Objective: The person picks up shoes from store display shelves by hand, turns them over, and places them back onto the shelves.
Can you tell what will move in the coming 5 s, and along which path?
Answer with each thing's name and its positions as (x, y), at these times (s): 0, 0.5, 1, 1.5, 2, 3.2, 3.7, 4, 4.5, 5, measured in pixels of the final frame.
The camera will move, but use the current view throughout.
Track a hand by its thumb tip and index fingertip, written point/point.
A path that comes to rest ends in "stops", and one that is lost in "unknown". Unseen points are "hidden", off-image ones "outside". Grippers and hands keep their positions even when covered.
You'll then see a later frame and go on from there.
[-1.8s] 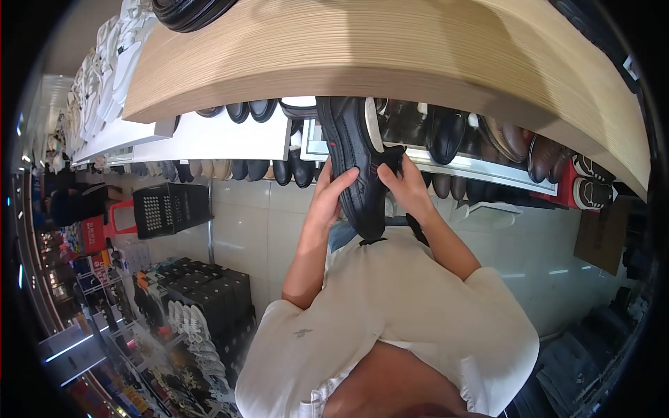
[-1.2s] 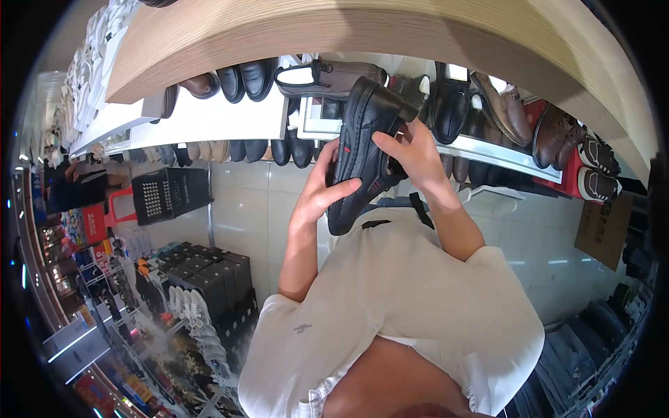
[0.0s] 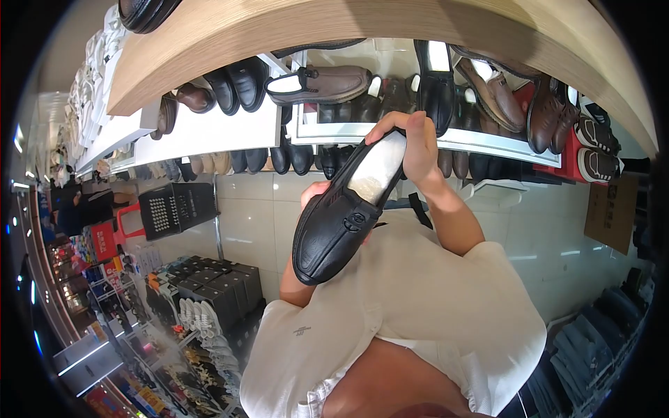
black leather loafer with red side tag: (347, 207) (338, 220) (334, 154) (345, 143) (346, 142) (341, 163) (345, 159) (353, 145) (362, 139) (398, 95)
left hand: (326, 179)/(375, 198) (311, 195)/(351, 195) (321, 158)/(325, 142) (348, 154)/(337, 137) (346, 159)/(339, 142) (320, 147)/(317, 128) (331, 143)/(326, 128) (360, 171)/(355, 151) (356, 162)/(363, 149) (358, 161)/(354, 157)
right hand: (420, 113)/(375, 139) (402, 154)/(365, 164) (376, 127)/(365, 115) (353, 152)/(370, 117) (357, 155)/(375, 114) unknown

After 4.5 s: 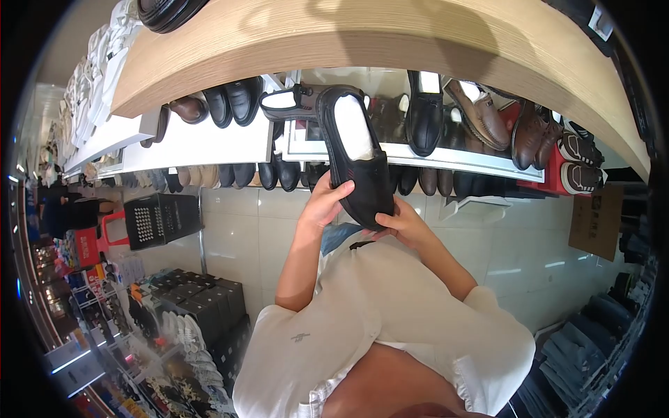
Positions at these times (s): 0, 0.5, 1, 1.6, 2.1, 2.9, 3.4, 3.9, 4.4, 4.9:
black leather loafer with red side tag: (355, 157) (390, 115) (387, 112) (381, 105) stops
black leather loafer: (424, 113) (424, 113) (424, 113) (430, 114) (425, 116) (413, 97) (415, 111) stops
brown leather loafer with price tag: hidden hidden hidden hidden hidden hidden (172, 82) (172, 82) (152, 119) (135, 156)
left hand: (349, 179)/(355, 167) (350, 178)/(344, 174) (344, 195)/(344, 192) (342, 195)/(344, 194) unknown
right hand: (377, 215)/(369, 197) (394, 141)/(391, 138) (393, 134)/(390, 133) (419, 124)/(444, 115) (411, 109)/(443, 94) (406, 109)/(440, 101) (271, 179)/(279, 165) (175, 141)/(175, 125) (151, 101)/(156, 81) (117, 174)/(126, 159)

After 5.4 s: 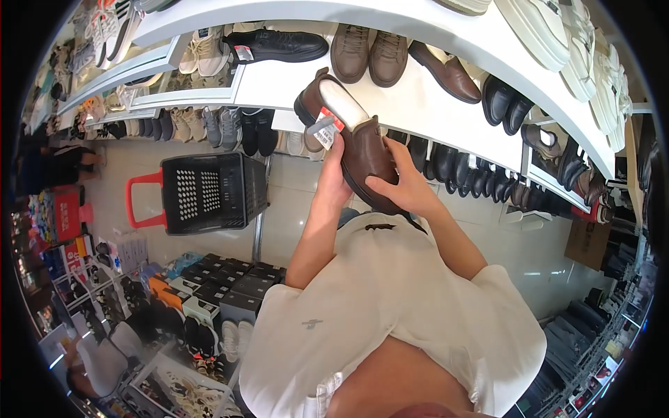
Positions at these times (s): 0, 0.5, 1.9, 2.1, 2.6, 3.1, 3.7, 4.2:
brown leather loafer with price tag: (353, 141) (357, 132) (337, 149) (335, 145) (324, 142) (328, 140) (332, 140) (335, 139)
left hand: (335, 134)/(365, 130) (348, 147)/(353, 126) (340, 137)/(338, 130) (343, 138)/(339, 131) (341, 138)/(327, 125) (342, 136)/(328, 123) (348, 136)/(334, 123) (354, 139)/(340, 125)
right hand: (368, 182)/(385, 142) (368, 182)/(392, 136) (382, 189)/(385, 197) (383, 187)/(386, 200) (393, 182)/(395, 200) (395, 178)/(394, 193) (394, 182)/(392, 192) (401, 180)/(400, 199)

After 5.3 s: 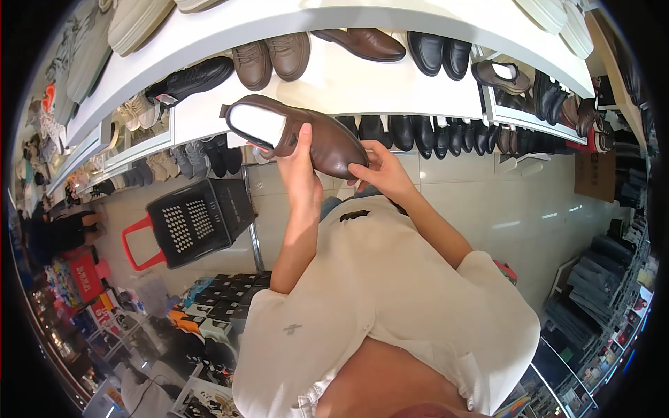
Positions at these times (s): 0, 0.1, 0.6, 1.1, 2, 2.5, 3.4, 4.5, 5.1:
brown leather loafer with price tag: (298, 136) (323, 124) (405, 38) (398, 26) hidden hidden hidden (388, 8) (388, 8)
left hand: (307, 127)/(297, 119) (333, 124)/(323, 115) (346, 156)/(341, 155) (319, 194)/(321, 192) (194, 235)/(191, 226) (110, 81)/(84, 62) (150, 30)/(118, 12) (302, 215)/(291, 207) (463, 206)/(459, 200)
right hand: (355, 159)/(351, 147) (378, 149)/(373, 138) (425, 35)/(416, 36) (418, 18)/(405, 23) (213, 105)/(224, 71) (164, 16)/outside (162, 15)/outside (403, 267)/(408, 267) (484, 239)/(485, 237)

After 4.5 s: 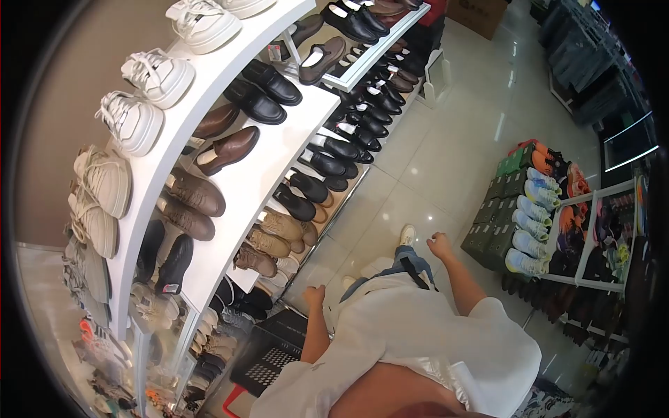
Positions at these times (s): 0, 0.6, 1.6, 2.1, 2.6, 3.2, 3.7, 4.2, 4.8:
black leather loafer with red side tag: (348, 23) (348, 23) (348, 23) (356, 22) (386, 24) (393, 22) (412, 24) (412, 25) (385, 30)
left hand: (322, 285)/(312, 287) (395, 155)/(391, 155) (366, 78)/(361, 86) (392, 59)/(380, 66) (397, 15)/(375, 25) (408, 14)/(384, 19) (397, 16)/(412, 10) (396, 17)/(413, 12) (391, 22)/(379, 28)
right hand: (426, 240)/(431, 236) (444, 151)/(445, 148) (356, 21)/(362, 8) (352, 17)/(350, 5) (395, 13)/(385, 7) (395, 9)/(386, 11) outside/(387, 6) outside/(384, 4) (411, 16)/(393, 29)

